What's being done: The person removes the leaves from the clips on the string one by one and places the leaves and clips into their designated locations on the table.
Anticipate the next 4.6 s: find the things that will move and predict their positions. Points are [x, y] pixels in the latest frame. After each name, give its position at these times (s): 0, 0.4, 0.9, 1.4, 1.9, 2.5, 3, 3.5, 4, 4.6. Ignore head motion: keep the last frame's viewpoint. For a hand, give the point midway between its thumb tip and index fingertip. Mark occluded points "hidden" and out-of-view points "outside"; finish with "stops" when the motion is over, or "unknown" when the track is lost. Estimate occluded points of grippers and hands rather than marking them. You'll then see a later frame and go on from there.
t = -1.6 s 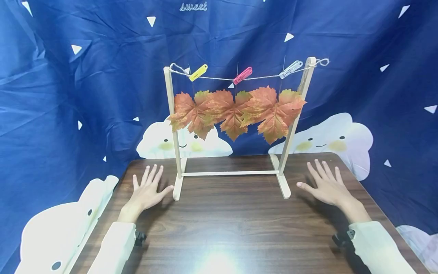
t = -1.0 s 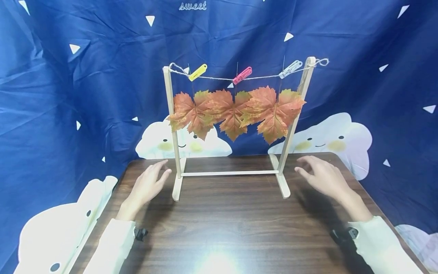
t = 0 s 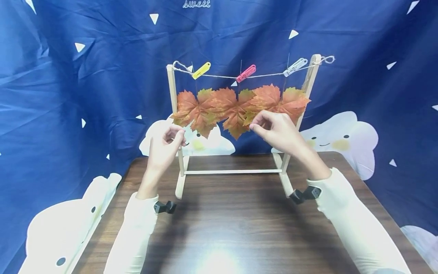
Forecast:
left hand: [188, 132] [196, 116] [197, 101] [197, 88] [200, 81] stops
right hand: [257, 126] [238, 110] [224, 88] [219, 70] [215, 59] [208, 65] [209, 66] [210, 63] [213, 59] [216, 56]

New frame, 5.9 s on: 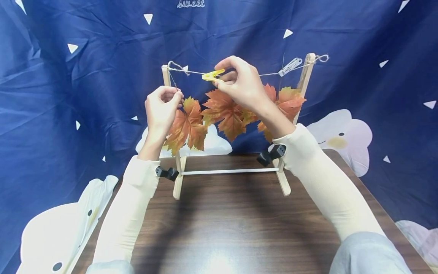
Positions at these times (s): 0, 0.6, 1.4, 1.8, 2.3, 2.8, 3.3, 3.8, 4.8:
yellow clothespin: [213, 75] [225, 90] [247, 121] [254, 132] [259, 143] [264, 151] [267, 160] [270, 166] [268, 177]
orange maple leaf: [188, 126] [184, 134] [194, 150] [203, 155] [214, 166] [217, 166] [214, 175] [210, 188] [212, 191]
left hand: [186, 92] [179, 103] [180, 125] [185, 137] [192, 152] [194, 164] [191, 177] [190, 187] [191, 203]
right hand: [221, 76] [230, 91] [249, 121] [258, 132] [263, 143] [267, 153] [271, 161] [273, 167] [273, 178]

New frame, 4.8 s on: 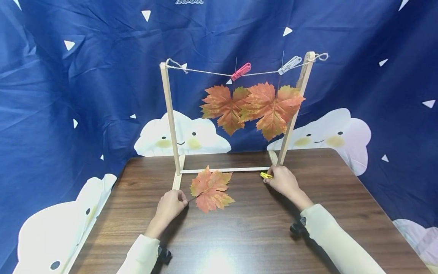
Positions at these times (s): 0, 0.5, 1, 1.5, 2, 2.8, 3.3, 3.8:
left hand: [190, 202] [189, 203] [189, 201] [192, 185] [200, 166] [218, 137] [229, 112] [234, 95]
right hand: [272, 177] [271, 180] [270, 176] [263, 166] [254, 155] [254, 128] [256, 110] [254, 92]

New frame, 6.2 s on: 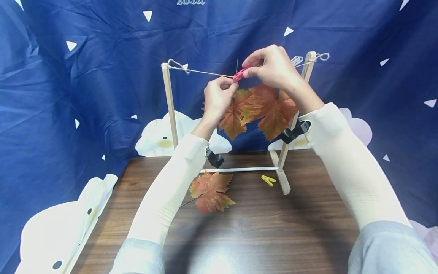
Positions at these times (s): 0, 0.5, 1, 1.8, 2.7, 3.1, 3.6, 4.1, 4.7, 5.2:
pink clothespin: [242, 73] [242, 70] [241, 65] [241, 63] [246, 60] [249, 67] [253, 79] [256, 93] [256, 106] [257, 115]
orange maple leaf: [235, 112] [236, 113] [235, 112] [231, 112] [226, 116] [220, 119] [217, 122] [214, 129] [215, 137] [213, 148]
left hand: [242, 83] [242, 83] [240, 82] [237, 82] [229, 84] [222, 88] [213, 93] [207, 100] [205, 112] [200, 119]
right hand: [248, 69] [250, 64] [251, 59] [249, 57] [253, 56] [256, 69] [256, 80] [258, 94] [259, 108] [260, 117]

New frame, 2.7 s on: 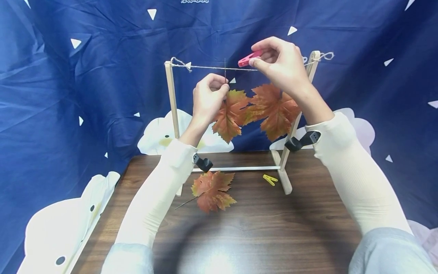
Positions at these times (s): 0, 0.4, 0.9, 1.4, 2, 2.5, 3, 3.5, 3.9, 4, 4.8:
pink clothespin: [250, 59] [253, 66] [256, 78] [259, 92] [259, 106] [260, 114] [257, 121] [256, 126] [258, 134] [259, 138] [264, 156]
orange maple leaf: [229, 115] [223, 118] [220, 121] [217, 128] [218, 136] [216, 146] [217, 145] [219, 147] [218, 152] [218, 156] [214, 172]
left hand: [232, 83] [225, 87] [217, 92] [210, 99] [208, 111] [203, 118] [197, 128] [197, 142] [195, 152] [195, 156] [193, 172]
right hand: [257, 55] [259, 68] [260, 79] [261, 93] [262, 107] [263, 116] [260, 122] [259, 128] [260, 136] [262, 139] [267, 158]

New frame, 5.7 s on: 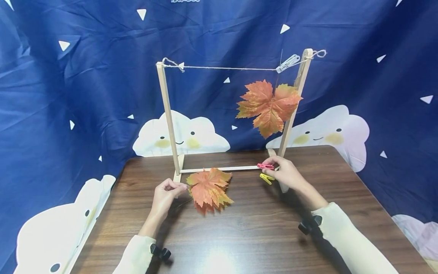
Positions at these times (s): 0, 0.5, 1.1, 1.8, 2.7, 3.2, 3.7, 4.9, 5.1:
pink clothespin: [266, 166] [267, 174] [264, 180] stops
left hand: [187, 188] [189, 192] [190, 200] [192, 204] [191, 202] [191, 202] [190, 199] [195, 174] [198, 169]
right hand: [268, 168] [269, 175] [268, 181] [267, 184] [267, 184] [267, 183] [270, 176] [275, 156] [274, 152]

